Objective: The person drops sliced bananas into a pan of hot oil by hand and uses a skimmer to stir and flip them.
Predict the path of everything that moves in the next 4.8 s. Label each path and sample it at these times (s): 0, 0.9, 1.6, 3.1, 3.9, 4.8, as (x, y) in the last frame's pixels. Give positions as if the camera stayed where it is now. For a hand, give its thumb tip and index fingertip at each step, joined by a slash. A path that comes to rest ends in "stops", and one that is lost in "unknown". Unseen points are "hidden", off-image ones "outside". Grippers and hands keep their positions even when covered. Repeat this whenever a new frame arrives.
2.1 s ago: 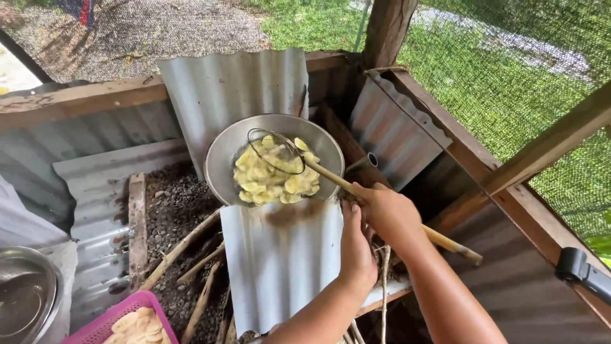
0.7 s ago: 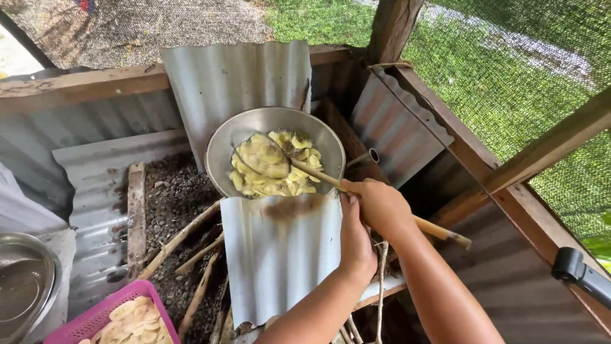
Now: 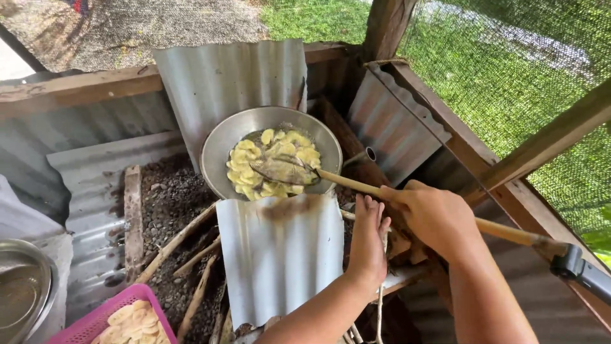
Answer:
wire skimmer with long bamboo handle: (380, 192) (358, 167) (352, 183) (345, 184) (359, 170) (359, 186)
left hand: (372, 204)/(362, 196) (363, 196)/(353, 187) (361, 206)/(356, 186) (364, 208)/(354, 189) (367, 200)/(355, 189) (370, 208)/(369, 192)
right hand: (397, 203)/(382, 189) (363, 180)/(359, 168) (364, 199)/(354, 182) (360, 205)/(349, 185) (370, 183)/(364, 171) (376, 207)/(363, 185)

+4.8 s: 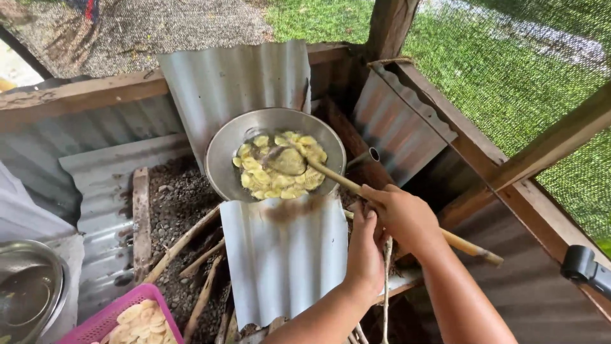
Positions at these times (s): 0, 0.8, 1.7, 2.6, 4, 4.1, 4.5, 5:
wire skimmer with long bamboo handle: (358, 189) (353, 172) (361, 196) (359, 167) (375, 181) (376, 175) (356, 179) (353, 186)
left hand: (369, 212)/(368, 195) (363, 207)/(355, 191) (364, 209)/(358, 193) (374, 214)/(365, 190) (372, 210)/(370, 196) (369, 209)/(368, 196) (356, 209)/(353, 198) (354, 210)/(352, 194)
right hand: (375, 210)/(362, 188) (365, 184)/(358, 172) (377, 210)/(363, 191) (370, 180)/(363, 168) (394, 192)/(380, 178) (391, 187)/(378, 171) (372, 187)/(364, 176) (362, 198)/(357, 186)

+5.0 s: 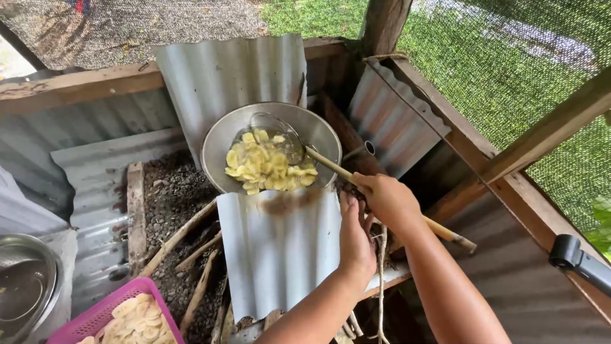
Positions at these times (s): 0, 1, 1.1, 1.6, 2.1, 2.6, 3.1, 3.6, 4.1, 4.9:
wire skimmer with long bamboo handle: (351, 178) (346, 161) (340, 170) (342, 181) (373, 183) (375, 165) (379, 173) (337, 177) (355, 191) (342, 196)
thin pale forked stick: (381, 277) (381, 277) (381, 277) (381, 277) (381, 277) (381, 277) (381, 277) (405, 251) (386, 274) (386, 274)
left hand: (352, 201)/(350, 186) (353, 186)/(343, 178) (347, 188)/(339, 175) (351, 193)/(343, 176) (366, 206)/(360, 199) (376, 202)/(364, 194) (377, 199)/(370, 194) (349, 177)/(356, 179) (376, 198)/(383, 205) (364, 206)/(367, 210)
right hand: (360, 189)/(355, 178) (355, 175)/(347, 160) (352, 182)/(344, 167) (360, 196)/(348, 178) (390, 190)/(378, 180) (387, 177)/(376, 164) (402, 197)/(386, 171) (387, 284)/(380, 269) (361, 223)/(366, 222) (402, 222)/(389, 223)

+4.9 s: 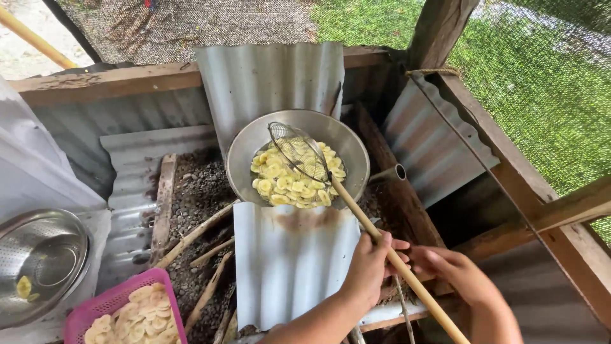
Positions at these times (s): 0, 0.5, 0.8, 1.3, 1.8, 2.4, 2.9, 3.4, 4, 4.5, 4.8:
wire skimmer with long bamboo handle: (363, 220) (375, 211) (388, 196) (368, 181) (353, 202) (403, 217) (396, 216) (380, 191) (362, 191) (366, 217) (354, 209)
left hand: (386, 234)/(389, 239) (395, 236)/(391, 226) (388, 248)/(382, 227) (329, 312)/(342, 279) (337, 311)/(350, 278) (403, 258)/(404, 225) (413, 246)/(407, 212) (399, 220)/(387, 201) (383, 230)/(368, 208) (378, 242)/(375, 221) (366, 237)/(363, 212)
right hand: (428, 255)/(414, 253) (395, 258)/(395, 221) (399, 227)/(396, 194) (378, 198)/(372, 176) (375, 222)/(359, 197) (431, 257)/(412, 212) (424, 240)/(401, 205) (393, 212)/(388, 187) (378, 216)/(369, 188) (390, 239)/(377, 209) (371, 228)/(357, 201)

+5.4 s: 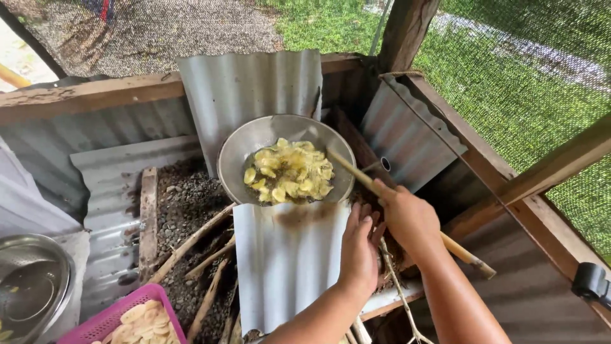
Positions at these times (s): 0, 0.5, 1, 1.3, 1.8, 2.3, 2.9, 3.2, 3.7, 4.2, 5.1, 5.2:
wire skimmer with long bamboo handle: (374, 187) (365, 174) (356, 198) (390, 204) (414, 199) (401, 199) (369, 185) (366, 170) (352, 186) (373, 197) (369, 173) (363, 176)
left hand: (367, 217)/(361, 200) (363, 210)/(354, 194) (368, 213)/(359, 194) (384, 219)/(371, 206) (399, 224)/(392, 213) (403, 219)/(395, 207) (381, 199)/(374, 185) (374, 195)/(363, 186) (360, 203)/(359, 188) (371, 212)/(364, 200) (369, 201)/(366, 189) (367, 201)/(369, 191)
right hand: (387, 202)/(376, 180) (375, 192)/(367, 173) (374, 216)/(360, 190) (408, 220)/(388, 194) (438, 207)/(409, 189) (424, 212)/(396, 191) (381, 200)/(374, 178) (369, 191)/(369, 166) (362, 205)/(355, 186) (394, 223)/(375, 193) (381, 188)/(374, 168) (373, 193)/(365, 170)

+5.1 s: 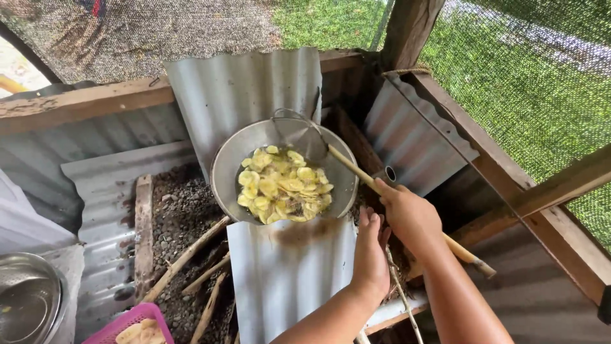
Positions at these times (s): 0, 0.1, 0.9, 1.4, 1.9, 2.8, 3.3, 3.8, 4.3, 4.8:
wire skimmer with long bamboo handle: (372, 184) (366, 188) (370, 220) (407, 236) (386, 215) (372, 180) (361, 210) (367, 209) (382, 186) (367, 188)
left hand: (374, 217)/(370, 202) (372, 217)/(373, 203) (374, 237)/(379, 224) (405, 258)/(399, 254) (383, 230)/(384, 219) (387, 212)/(376, 201) (386, 231)/(370, 214) (387, 230)/(374, 215) (384, 232)/(371, 213) (380, 240)/(367, 218)
right hand: (386, 201)/(378, 180) (378, 206)/(369, 181) (393, 235)/(376, 214) (419, 250)/(412, 229) (407, 253)/(390, 212) (382, 206)/(376, 180) (388, 231)/(369, 202) (386, 236)/(370, 204) (394, 208)/(386, 185) (379, 205)/(372, 187)

